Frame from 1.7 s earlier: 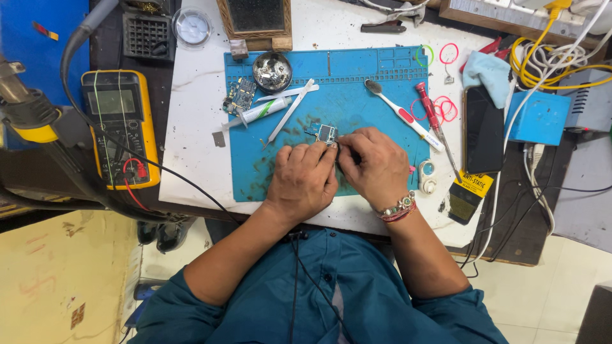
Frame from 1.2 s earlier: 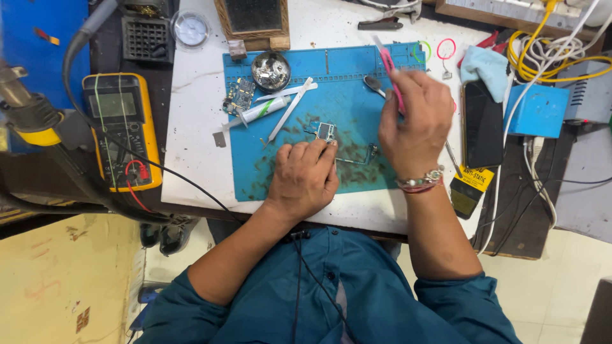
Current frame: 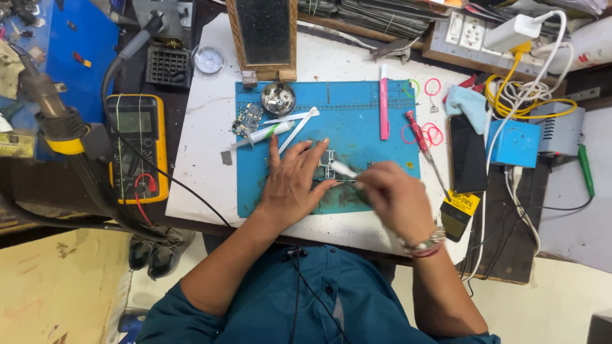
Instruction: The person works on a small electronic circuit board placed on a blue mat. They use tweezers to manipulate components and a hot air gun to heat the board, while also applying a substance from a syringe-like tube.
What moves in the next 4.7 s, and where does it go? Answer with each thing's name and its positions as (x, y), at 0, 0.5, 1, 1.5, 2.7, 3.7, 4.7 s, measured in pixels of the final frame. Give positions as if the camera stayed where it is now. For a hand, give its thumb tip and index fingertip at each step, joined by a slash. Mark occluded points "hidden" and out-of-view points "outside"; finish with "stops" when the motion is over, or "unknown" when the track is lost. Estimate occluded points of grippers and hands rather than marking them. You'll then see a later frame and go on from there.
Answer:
white and red toothbrush: (368, 180) (359, 180) (348, 173) (350, 178) (351, 177) (395, 150) (395, 150)
right hand: (364, 181)/(364, 177) (354, 181)/(355, 181) (347, 179)/(346, 178) (344, 179)/(345, 178) (349, 180)/(349, 178) (351, 173)/(350, 152) (341, 176)/(340, 159)

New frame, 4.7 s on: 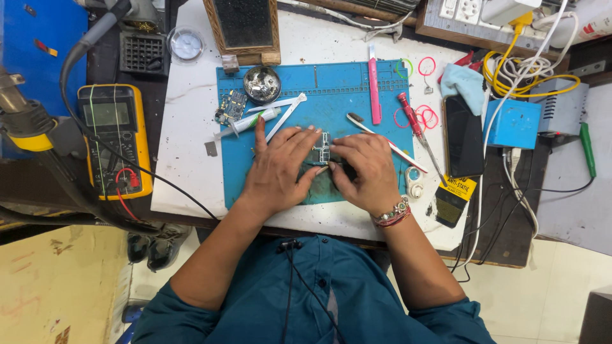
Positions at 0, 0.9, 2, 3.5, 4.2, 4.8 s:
small circuit board with silver shield frames and a long thin arm: (323, 151) (323, 154) (331, 151) (338, 147) stops
left hand: (318, 170)/(317, 131) (321, 177)/(320, 133) (328, 177)/(323, 141) (309, 154)/(308, 136) stops
right hand: (334, 165)/(333, 147) (334, 153)/(341, 141) (343, 148)/(348, 146) (332, 161)/(344, 136) stops

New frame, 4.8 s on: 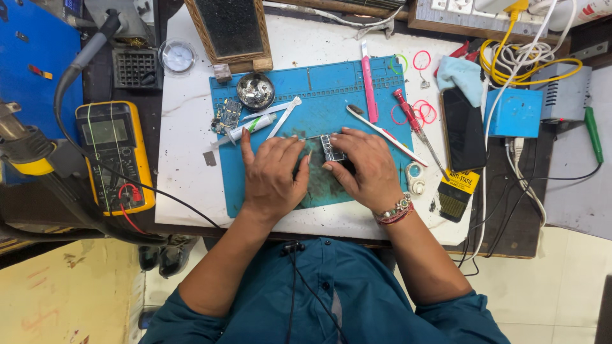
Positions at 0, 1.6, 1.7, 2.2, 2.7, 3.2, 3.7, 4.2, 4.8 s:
white and red toothbrush: (387, 136) (387, 136) (387, 136) (387, 136) (378, 128) (381, 132) (382, 126) (356, 162) (358, 167)
left hand: (306, 158)/(301, 143) (316, 168)/(318, 148) (317, 168)/(319, 148) (319, 171)/(317, 147) (332, 172)/(312, 136) (337, 175)/(314, 139) (337, 175)/(309, 140) (334, 176)/(313, 144) (333, 176)/(313, 145)
right hand: (326, 166)/(334, 141) (334, 158)/(333, 145) (335, 156)/(335, 146) (370, 133)/(373, 121) (383, 127)/(385, 118) (393, 110)/(405, 100) (374, 125)/(383, 124) (347, 165)/(341, 158) (347, 165)/(341, 159)

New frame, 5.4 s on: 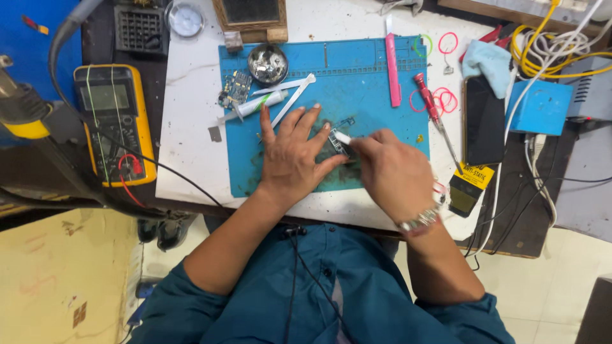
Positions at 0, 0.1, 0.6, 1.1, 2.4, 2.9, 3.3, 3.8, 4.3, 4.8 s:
small circuit board with silver shield frames and a long thin arm: (338, 142) (339, 143) (337, 140) (341, 136) stops
white and red toothbrush: (371, 153) (369, 150) (372, 154) (381, 146) (383, 152) (383, 152) (385, 151) (387, 149) (400, 153) (389, 156)
right hand: (360, 153)/(352, 145) (357, 153)/(349, 144) (360, 146)/(362, 138) (372, 142)/(370, 135) (367, 150)/(362, 146) (368, 148)/(364, 143) (373, 144)/(370, 138) (371, 146)/(368, 140) (384, 143)/(381, 139) (378, 148)/(372, 143)

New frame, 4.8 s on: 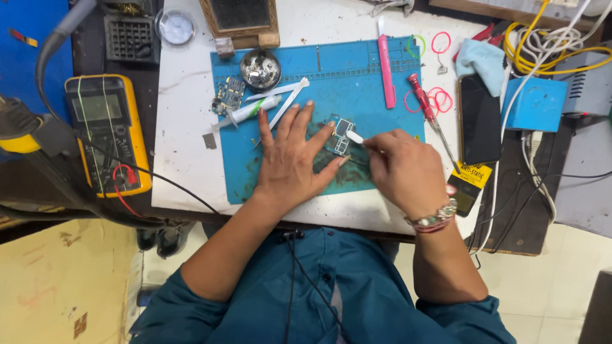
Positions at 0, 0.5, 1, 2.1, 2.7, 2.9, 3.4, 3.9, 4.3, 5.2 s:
white and red toothbrush: (387, 156) (388, 155) (392, 146) (393, 153) (401, 77) stops
long metal tweezers: (287, 104) (287, 104) (287, 104) (287, 104) (287, 104) (287, 104) (373, 184) (408, 158) (403, 157) (401, 155)
left hand: (342, 161)/(332, 124) (342, 162)/(332, 125) (342, 163)/(334, 127) (341, 162)/(332, 127) (312, 151)/(295, 119) (276, 147)/(261, 134) (328, 193)/(322, 189) (352, 161)/(340, 132) (343, 155)/(342, 136) (343, 155)/(342, 136)
right hand: (376, 148)/(370, 144) (374, 150)/(369, 144) (376, 154)/(372, 146) (378, 149)/(374, 145) (402, 128)/(408, 118) (403, 145)/(408, 138) (357, 183)/(348, 174) (379, 144)/(382, 138) (371, 144)/(375, 141) (370, 143)/(373, 140)

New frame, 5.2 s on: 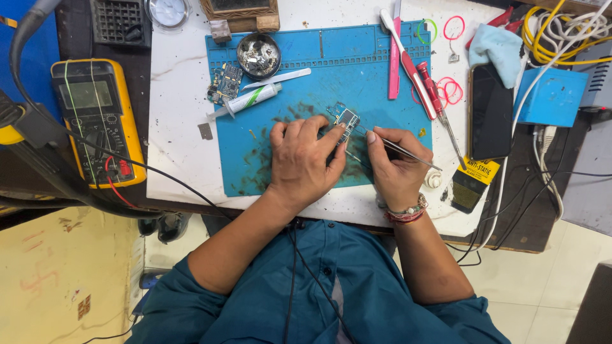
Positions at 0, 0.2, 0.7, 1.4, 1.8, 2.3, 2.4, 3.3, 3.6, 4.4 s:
long metal tweezers: (405, 152) (405, 151) (406, 153) (379, 165) (376, 158) (376, 158) (375, 158) (378, 162) (381, 165) (396, 182)
white syringe with green label: (248, 99) (248, 99) (248, 99) (283, 122) (293, 129) (294, 129) (293, 129) (291, 126) (271, 115) (272, 128)
black hot air gun with yellow band: (7, 119) (7, 119) (7, 119) (7, 119) (7, 119) (7, 119) (7, 119) (7, 119) (7, 119) outside
left hand: (342, 147)/(342, 126) (342, 147)/(342, 127) (342, 148)/(342, 126) (290, 125)/(285, 109) (300, 135)/(301, 119) (301, 136)/(303, 119) (301, 136)/(302, 119) (299, 132)/(298, 112) (276, 146)/(267, 126) (16, 170)/(3, 173)
right hand: (372, 134)/(375, 131) (372, 135)/(376, 132) (375, 135)/(379, 131) (360, 148)/(363, 133) (353, 148)/(357, 135) (353, 150)/(356, 137) (352, 150)/(356, 137) (354, 151)/(358, 137) (357, 153)/(364, 136) (374, 167)/(378, 159)

